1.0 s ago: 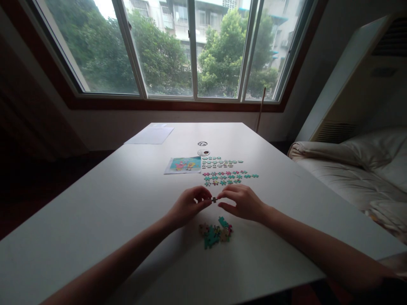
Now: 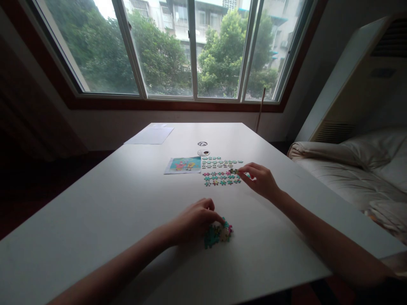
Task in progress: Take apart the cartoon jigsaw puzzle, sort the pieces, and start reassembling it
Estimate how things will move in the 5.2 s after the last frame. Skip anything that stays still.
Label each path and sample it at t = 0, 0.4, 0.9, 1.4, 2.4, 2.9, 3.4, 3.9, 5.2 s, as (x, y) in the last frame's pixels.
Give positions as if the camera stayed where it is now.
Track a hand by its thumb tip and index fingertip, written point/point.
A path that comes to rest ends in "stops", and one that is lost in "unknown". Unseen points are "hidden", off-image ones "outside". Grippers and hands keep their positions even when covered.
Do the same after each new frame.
green multicolored puzzle piece: (233, 171) (233, 171) (250, 179) (245, 181) stops
teal edge puzzle piece: (223, 221) (215, 214) (212, 213) (212, 212) (215, 206) (214, 207) (220, 190) (233, 172) (222, 156)
left hand: (214, 220)/(225, 225) (210, 213)/(215, 215) (209, 212)/(214, 212) (209, 213)/(214, 211) (213, 207)/(210, 206) (214, 208)/(211, 205) (210, 204)/(210, 201) (206, 205)/(207, 207) (203, 202)/(204, 204)
right hand: (241, 175)/(239, 173) (240, 175)/(239, 173) (250, 179)/(250, 181) (248, 181)/(246, 182) (220, 210)/(219, 207) (220, 208)/(219, 207) (230, 192)/(227, 192) (240, 176)/(238, 174) (224, 157)/(224, 157)

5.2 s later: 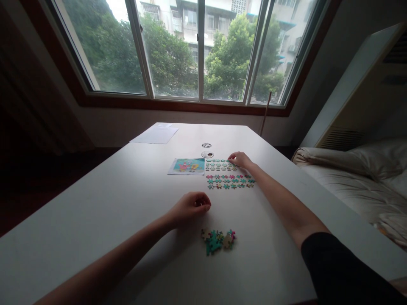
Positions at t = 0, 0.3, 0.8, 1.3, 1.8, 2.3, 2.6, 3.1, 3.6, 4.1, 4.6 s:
pink and blue puzzle piece: (233, 234) (233, 234) (236, 235) (226, 220) (222, 209) (222, 208) (222, 209) (238, 185) (249, 174) (259, 178) (258, 178)
left hand: (209, 208)/(210, 210) (209, 207)/(210, 209) (211, 203)/(210, 204) (215, 209)/(215, 212) (221, 211)/(219, 216) (221, 210)/(219, 214) (222, 211)/(220, 215) (212, 208)/(211, 212) (210, 210)/(210, 214) stops
right hand: (230, 161)/(229, 160) (229, 160)/(227, 160) (244, 241)/(229, 226) (233, 225)/(230, 221) (228, 213)/(228, 209) (231, 212)/(228, 209) (231, 211)/(228, 209) (245, 189)/(243, 189) (255, 177)/(253, 176) (263, 178)/(261, 178) (260, 178)/(257, 178)

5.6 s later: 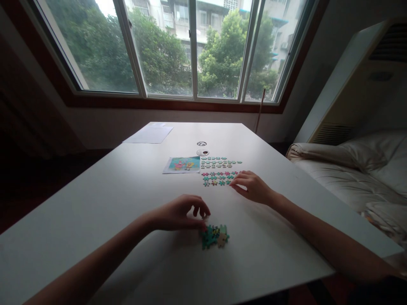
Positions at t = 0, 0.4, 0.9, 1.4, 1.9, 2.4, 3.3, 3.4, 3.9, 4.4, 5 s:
green puzzle piece with tan back: (205, 221) (207, 200) (212, 205) (234, 173) (249, 170) (257, 173) stops
pale edge puzzle piece with tan back: (222, 240) (222, 240) (222, 240) (222, 240) (222, 240) (222, 240) (221, 240) (221, 239) (210, 204) (216, 202) (218, 201)
left hand: (204, 225)/(209, 217) (209, 200)/(210, 193) (213, 206)/(213, 197) (199, 205)/(205, 208) (202, 208)/(206, 211) (202, 208)/(206, 212) (222, 244)/(226, 240) (223, 243)/(227, 241) (215, 203)/(215, 201) (214, 205)/(213, 204) (214, 207)/(218, 208)
right hand: (234, 187)/(232, 188) (222, 200)/(219, 200) (218, 206)/(216, 205) (240, 176)/(238, 175) (253, 171)/(252, 172) (261, 172)/(259, 173) (250, 172)/(247, 173) (246, 175)/(244, 175) (225, 200)/(221, 201) (221, 207)/(220, 204) (221, 205)/(219, 200)

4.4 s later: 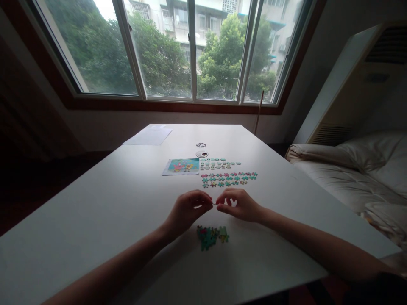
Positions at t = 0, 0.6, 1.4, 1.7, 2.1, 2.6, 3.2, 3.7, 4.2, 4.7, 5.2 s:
pale edge puzzle piece with tan back: (214, 204) (216, 203) (234, 174) (240, 165) (234, 167) stops
light green edge puzzle piece: (223, 230) (223, 230) (223, 230) (223, 230) (223, 230) (223, 230) (221, 229) (217, 209) (215, 204) (222, 193) (238, 169)
left hand: (212, 207)/(211, 206) (212, 208)/(216, 210) (203, 206)/(206, 208) (202, 202)/(205, 204) (201, 202)/(204, 204) (201, 203)/(204, 204) (202, 206)/(206, 208) (213, 216)/(214, 218) (212, 207)/(211, 210) (208, 220)/(211, 216) (197, 239)/(206, 225)
right hand: (219, 208)/(218, 206) (219, 207)/(217, 202) (240, 176)/(239, 172) (240, 169)/(240, 168) (237, 168)/(235, 168) (233, 170)/(231, 170) (225, 239)/(221, 228) (220, 212)/(221, 209) (220, 212)/(219, 201) (228, 199)/(227, 192) (243, 175)/(243, 170)

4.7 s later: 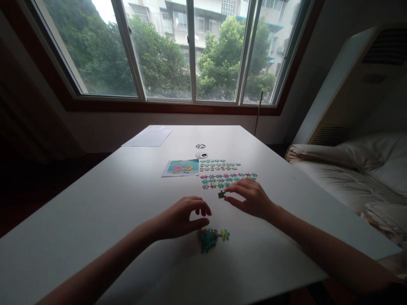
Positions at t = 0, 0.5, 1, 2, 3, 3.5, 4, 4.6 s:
light green edge puzzle piece: (221, 195) (238, 170) stops
teal and red puzzle piece: (203, 233) (203, 233) (203, 232) (204, 232) (213, 204) (233, 173) (234, 172) (261, 173)
left hand: (208, 222)/(210, 218) (197, 241)/(206, 227) (198, 237)/(205, 233) (203, 235)/(204, 233) (212, 205)/(207, 207) (213, 228)/(213, 226) (215, 236)/(215, 232) (214, 236)/(216, 232)
right hand: (228, 200)/(226, 194) (242, 176)/(242, 171) (244, 169)/(245, 168) (229, 190)/(227, 191) (217, 207)/(219, 205) (238, 176)/(239, 176) (241, 175)/(240, 175) (263, 174)/(263, 174)

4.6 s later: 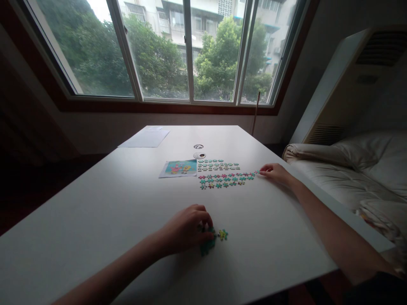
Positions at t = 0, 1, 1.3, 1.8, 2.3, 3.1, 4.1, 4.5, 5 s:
teal green edge puzzle piece: (209, 230) (209, 213) (207, 201) (210, 202) (228, 175) (230, 162) (224, 161) stops
dark green patterned puzzle piece: (200, 229) (200, 229) (200, 229) (200, 229) (200, 229) (197, 232) (196, 224) (200, 219) (203, 209)
left hand: (211, 236)/(213, 232) (211, 214)/(211, 213) (206, 203)/(206, 199) (208, 204)/(208, 201) (198, 218)/(204, 217) (193, 234)/(200, 231) (192, 226)/(193, 223) (195, 220)/(195, 220) (205, 206)/(197, 201)
right hand: (260, 173)/(260, 173) (248, 171)/(247, 170) (218, 199)/(216, 197) (215, 204)/(213, 203) (235, 178)/(234, 177) (234, 163)/(234, 163) (224, 168)/(224, 168) (214, 206)/(212, 206) (209, 213)/(208, 210)

